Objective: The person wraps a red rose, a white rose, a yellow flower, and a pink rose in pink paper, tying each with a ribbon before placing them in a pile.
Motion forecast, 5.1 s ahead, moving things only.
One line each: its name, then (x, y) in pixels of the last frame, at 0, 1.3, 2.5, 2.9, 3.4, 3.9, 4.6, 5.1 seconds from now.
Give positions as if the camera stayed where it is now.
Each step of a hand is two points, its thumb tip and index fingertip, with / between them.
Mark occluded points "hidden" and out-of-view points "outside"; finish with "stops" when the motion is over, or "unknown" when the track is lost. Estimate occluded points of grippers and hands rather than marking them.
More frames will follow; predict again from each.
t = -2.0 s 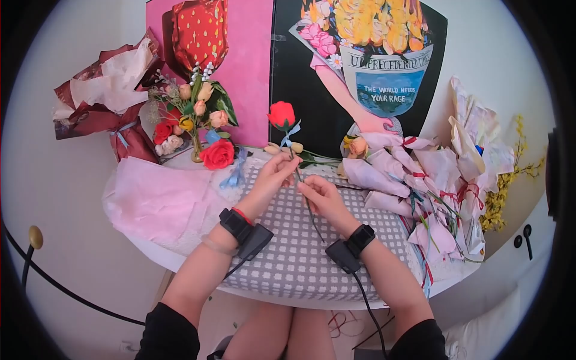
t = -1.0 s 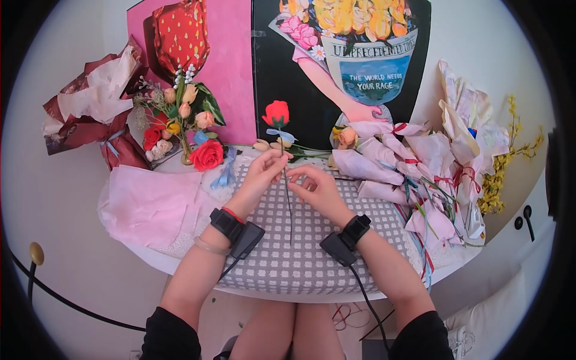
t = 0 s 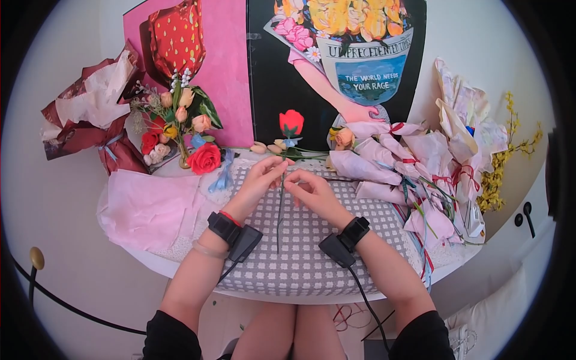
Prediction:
red rose with blue bow: (288, 150) (309, 144) (279, 155) (270, 150) (272, 148) (272, 149) stops
left hand: (285, 163)/(293, 163) (293, 176)/(292, 183) (277, 158)/(280, 168) (270, 153)/(274, 165) (274, 154)/(279, 161) (272, 155)/(283, 160) (276, 155)/(282, 164) (276, 156)/(281, 164)
right hand: (288, 186)/(287, 185) (301, 174)/(303, 175) (291, 182)/(293, 195) (287, 187)/(281, 195) (286, 192)/(277, 193) (284, 193)/(286, 194) (284, 194)/(286, 201) (289, 183)/(288, 188)

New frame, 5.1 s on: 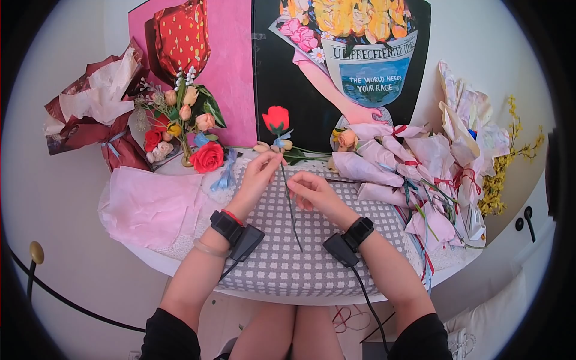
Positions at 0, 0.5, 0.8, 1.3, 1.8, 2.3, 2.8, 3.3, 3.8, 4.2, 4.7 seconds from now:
red rose with blue bow: (280, 149) (291, 158) (286, 160) (288, 156) (285, 152) (286, 155) (283, 152) (284, 155) (285, 157) (287, 159) (289, 161)
left hand: (279, 156)/(284, 164) (286, 163)/(290, 172) (286, 164)/(286, 174) (286, 163)/(283, 174) (280, 157)/(280, 169) (284, 162)/(283, 171) (280, 158)/(282, 168) (282, 161)/(283, 166) (284, 164)/(283, 164) stops
right hand: (292, 182)/(290, 188) (289, 189)/(291, 200) (293, 186)/(295, 196) (289, 191)/(292, 201) (290, 191)/(293, 202) (291, 190)/(294, 202) (291, 187)/(293, 196) (291, 187)/(292, 193) (295, 184)/(295, 188) (295, 185)/(295, 189) (299, 180)/(299, 186)

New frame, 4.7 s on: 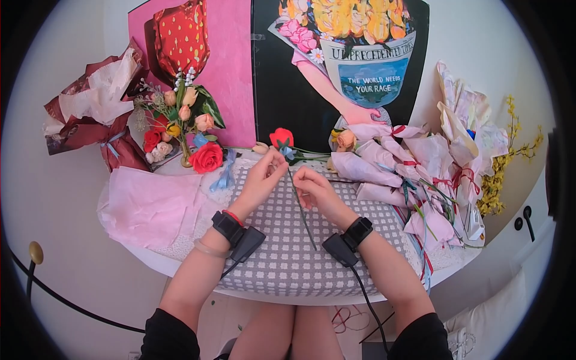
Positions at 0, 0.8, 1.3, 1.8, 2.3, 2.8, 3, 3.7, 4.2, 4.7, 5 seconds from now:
red rose with blue bow: (288, 161) (291, 159) (292, 161) (287, 161) (284, 161) (283, 158) (282, 157) (278, 158) (286, 157) (283, 158) (269, 146)
left hand: (287, 166)/(284, 166) (289, 170)/(288, 164) (288, 171)/(288, 167) (287, 167)/(284, 166) (284, 164)/(282, 165) (282, 159)/(282, 163) (282, 159)/(284, 163) (276, 156)/(278, 162) (276, 156)/(279, 163) (283, 160)/(289, 170) (281, 156)/(286, 167)

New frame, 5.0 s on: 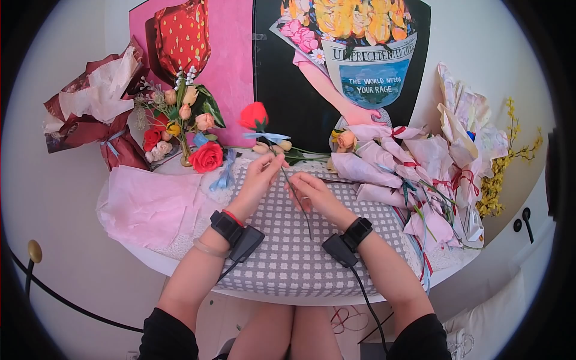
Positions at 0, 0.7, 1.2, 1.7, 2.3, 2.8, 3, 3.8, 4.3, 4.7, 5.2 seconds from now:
red rose with blue bow: (270, 146) (273, 140) (301, 108) (269, 144) (266, 150) (275, 155) stops
small bouquet wrapped in pink paper: (373, 132) (373, 132) (373, 132) (373, 132) (373, 132) (373, 132) (373, 132) (391, 133) (387, 125) (434, 62) (302, 152)
long light blue ribbon: hidden hidden hidden hidden hidden hidden hidden hidden hidden (440, 104) (309, 189)
left hand: (281, 156)/(287, 167) (290, 166)/(294, 167) (283, 164)/(286, 167) (302, 190)/(305, 194) (304, 190)/(307, 196) (303, 189)/(306, 197) (303, 184)/(306, 204) (300, 184)/(304, 202) (300, 188)/(303, 201) (301, 190)/(306, 197) (280, 157)/(299, 176)
right hand: (294, 179)/(289, 188) (298, 176)/(292, 180) (313, 150)/(312, 149) (313, 155)/(313, 153) (294, 158)/(295, 157) (298, 168)/(298, 149) (331, 157)/(332, 147) (413, 138)/(414, 135) (400, 133)/(410, 133) (439, 77)/(434, 96) (313, 167)/(300, 179)

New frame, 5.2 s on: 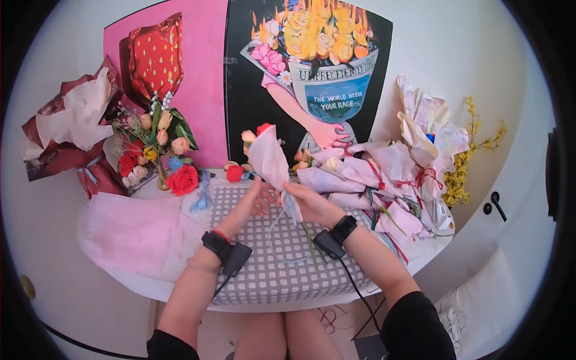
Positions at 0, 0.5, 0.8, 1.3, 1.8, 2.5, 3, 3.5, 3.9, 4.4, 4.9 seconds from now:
small bouquet wrapped in pink paper: (275, 169) (267, 179) (280, 178) (285, 173) (287, 171) (288, 169) (289, 168) (277, 175) (269, 175) (265, 176) (255, 175)
long light blue ribbon: (286, 203) (273, 204) (272, 203) (278, 204) (278, 201) (270, 191) (259, 182) (283, 200) (283, 201) (280, 201) (298, 181)
left hand: (257, 177)/(275, 192) (266, 184)/(267, 193) (266, 183)/(270, 190) (276, 197)/(275, 199) (273, 195)/(270, 199) (245, 183)/(239, 185) (218, 176)/(212, 176) (274, 192)/(273, 200) (270, 186)/(270, 188) (272, 186)/(271, 181) (264, 183)/(257, 176)
right hand: (287, 184)/(277, 195) (286, 192)/(273, 203) (279, 202)/(275, 204) (285, 194)/(280, 196) (286, 195)/(287, 197) (287, 193)/(295, 196) (297, 187)/(300, 190) (285, 197)/(290, 197) (281, 201)/(284, 200) (283, 197)/(280, 202) (319, 172)/(311, 175)

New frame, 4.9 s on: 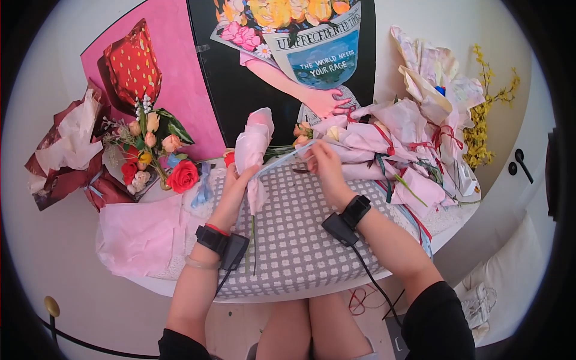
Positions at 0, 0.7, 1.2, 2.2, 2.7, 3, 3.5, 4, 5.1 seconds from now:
small bouquet wrapped in pink paper: (252, 158) (243, 157) (245, 155) (246, 157) (248, 156) (251, 153) (271, 151) (271, 159) (261, 163)
long light blue ribbon: (286, 158) (315, 163) (375, 221) (388, 197) stops
left hand: (255, 166)/(250, 160) (247, 162)/(239, 159) (249, 162)/(242, 158) (248, 163)/(242, 159) (251, 163)/(246, 157) (249, 161)/(244, 152) (253, 163)/(264, 163) (273, 177)/(273, 179) (267, 173)/(267, 166)
right hand: (315, 144)/(307, 149) (319, 127)/(309, 134) (401, 165)/(398, 171) (371, 160)/(376, 166) (319, 154)/(332, 168) (267, 180)/(260, 197) (272, 190)/(265, 190) (273, 178)/(267, 185) (271, 184)/(270, 177)

